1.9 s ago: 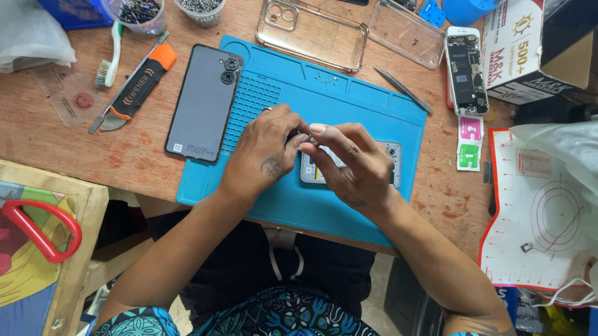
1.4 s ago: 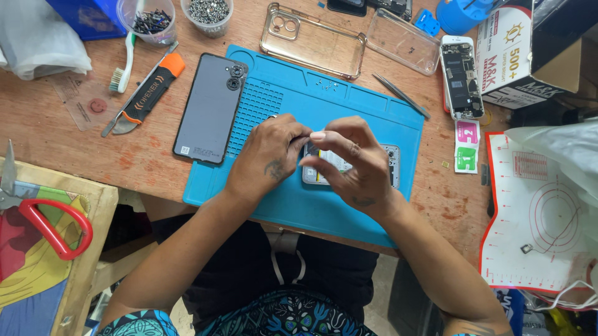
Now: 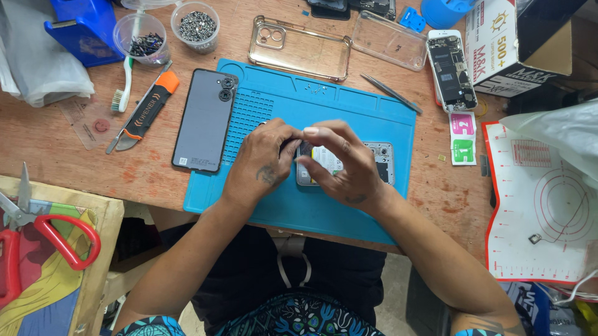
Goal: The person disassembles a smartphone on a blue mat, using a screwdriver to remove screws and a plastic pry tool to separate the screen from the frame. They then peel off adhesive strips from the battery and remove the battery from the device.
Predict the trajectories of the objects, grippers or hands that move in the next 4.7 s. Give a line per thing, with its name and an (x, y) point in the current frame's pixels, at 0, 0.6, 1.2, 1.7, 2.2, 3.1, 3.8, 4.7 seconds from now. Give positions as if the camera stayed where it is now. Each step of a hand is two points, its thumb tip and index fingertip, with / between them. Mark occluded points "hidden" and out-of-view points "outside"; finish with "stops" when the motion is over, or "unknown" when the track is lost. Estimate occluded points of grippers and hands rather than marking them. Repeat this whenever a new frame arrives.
precision screwdriver with red cap: (307, 145) (317, 137) (324, 130) (340, 121) (380, 110) (325, 148) (319, 150) (317, 155)
left hand: (298, 142)/(301, 140) (298, 142)/(301, 140) (296, 142)/(304, 133) (311, 151)/(308, 147) (310, 95)/(312, 92) (308, 129)/(304, 123) (311, 139)/(307, 129) (311, 136)/(308, 128)
right hand: (299, 164)/(307, 131) (309, 149)/(316, 116) (313, 145)/(331, 104) (329, 134)/(359, 93) (370, 117)/(419, 85) (316, 155)/(326, 123) (305, 164)/(318, 132) (313, 166)/(310, 138)

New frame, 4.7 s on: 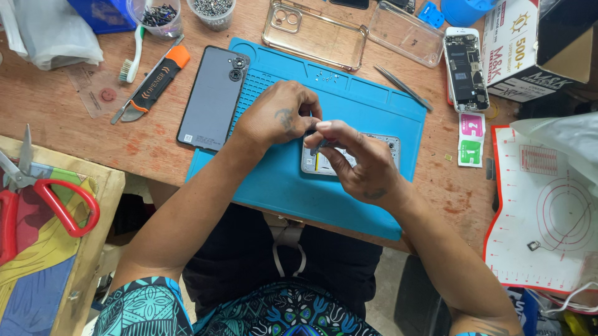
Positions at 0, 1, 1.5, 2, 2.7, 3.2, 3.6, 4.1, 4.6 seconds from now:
precision screwdriver with red cap: (323, 144) (330, 142) (324, 145) (323, 149) (329, 144) (332, 140) (367, 113) (388, 102) (392, 100)
left hand: (319, 126)/(315, 118) (319, 129)/(317, 120) (318, 128)/(318, 118) (320, 129)/(318, 120) (321, 129)/(319, 119) (324, 120)/(318, 116) (331, 119)/(327, 117) (347, 130)/(342, 123) (326, 81)/(324, 78)
right hand: (318, 156)/(318, 126) (326, 150)/(331, 121) (320, 160)/(322, 127) (311, 164)/(318, 136) (318, 160)/(331, 126) (323, 150)/(333, 116) (362, 121)/(397, 80) (380, 109)/(424, 75) (384, 106)/(429, 74)

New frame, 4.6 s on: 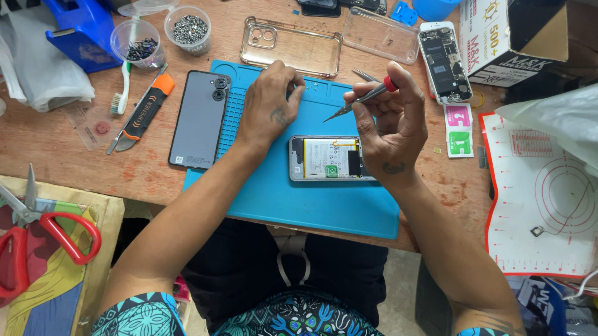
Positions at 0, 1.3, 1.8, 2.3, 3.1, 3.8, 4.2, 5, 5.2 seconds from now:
precision screwdriver with red cap: (362, 100) (304, 147) (301, 150) (297, 154) (303, 151) (301, 150) (302, 151) (305, 144) (313, 139)
left hand: (301, 89)/(299, 86) (305, 136)/(302, 127) (305, 136)/(301, 129) (305, 135)/(304, 128) (299, 137)/(299, 126) (300, 134)/(300, 124) stops
right hand: (356, 106)/(391, 72) (295, 156)/(304, 127) (283, 169)/(280, 148) (288, 165)/(293, 137) (296, 163)/(299, 135) (294, 164)/(298, 135) (296, 161)/(298, 135) (300, 156)/(305, 118) (310, 150)/(325, 110)

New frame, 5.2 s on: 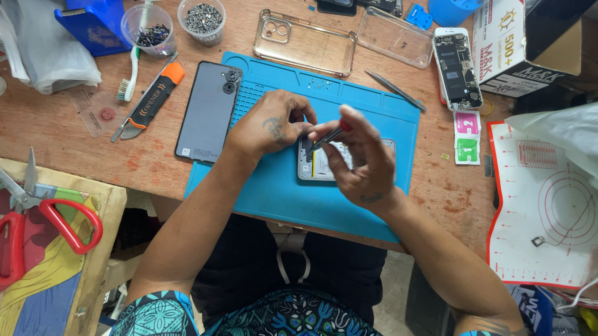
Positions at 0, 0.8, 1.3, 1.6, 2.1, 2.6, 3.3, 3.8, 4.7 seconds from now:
precision screwdriver with red cap: (328, 137) (381, 103) (382, 102) (356, 122) (315, 152) (306, 165) (306, 166) (308, 162) hidden
left hand: (311, 129)/(313, 120) (338, 127)/(337, 122) (316, 81)/(321, 75) (317, 124)/(318, 115) (314, 132)/(311, 122) stops
right hand: (323, 148)/(343, 109) (370, 112)/(415, 79) (372, 111)/(419, 81) (347, 130)/(380, 92) (308, 161)/(316, 130) (295, 180)/(306, 151) (300, 174)/(297, 153) (307, 169)/(304, 148) (303, 170)/(297, 149)

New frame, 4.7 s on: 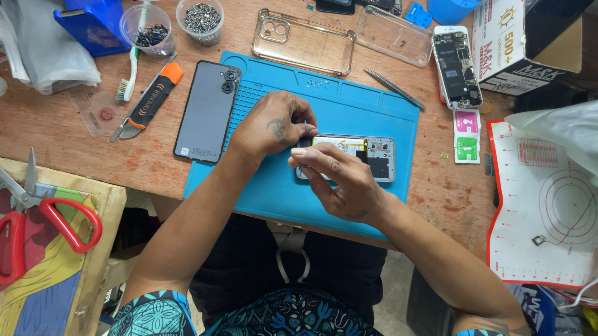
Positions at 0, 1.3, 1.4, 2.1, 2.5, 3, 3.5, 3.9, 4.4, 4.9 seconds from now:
precision screwdriver with red cap: hidden (306, 165) (306, 164) (313, 152) (359, 115) (317, 151) (326, 139) (309, 181) (305, 188) (300, 189)
left hand: (314, 133)/(312, 125) (315, 133)/(313, 124) (315, 132)/(314, 124) (311, 128)/(311, 121) (321, 120)/(319, 117) (319, 118)/(318, 117) (318, 118)/(317, 116) (317, 120)/(314, 118) (313, 116)/(312, 115) (313, 115)/(312, 115)
right hand: (301, 171)/(294, 150) (297, 179)/(303, 153) (297, 177)/(299, 151) (305, 165)/(310, 128) (346, 125)/(387, 85) (309, 164)/(320, 124) (321, 154)/(336, 109) (313, 183)/(298, 170) (308, 186)/(310, 174) (303, 186)/(308, 177)

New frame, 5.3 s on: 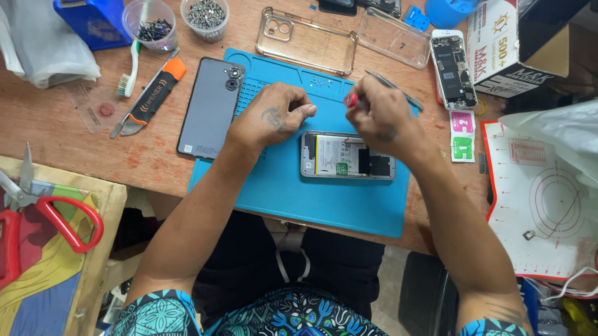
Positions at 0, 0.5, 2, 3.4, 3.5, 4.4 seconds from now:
precision screwdriver with red cap: (353, 101) (344, 78) (328, 157) (322, 157) (330, 159) (328, 156)
left hand: (313, 110)/(309, 112) (314, 109)/(310, 112) (319, 130)/(315, 120) stops
right hand: (351, 108)/(355, 102) (337, 84)/(343, 85) (311, 169)/(330, 129) (314, 179)/(318, 144) (314, 172)/(325, 140) (324, 171)/(330, 132)

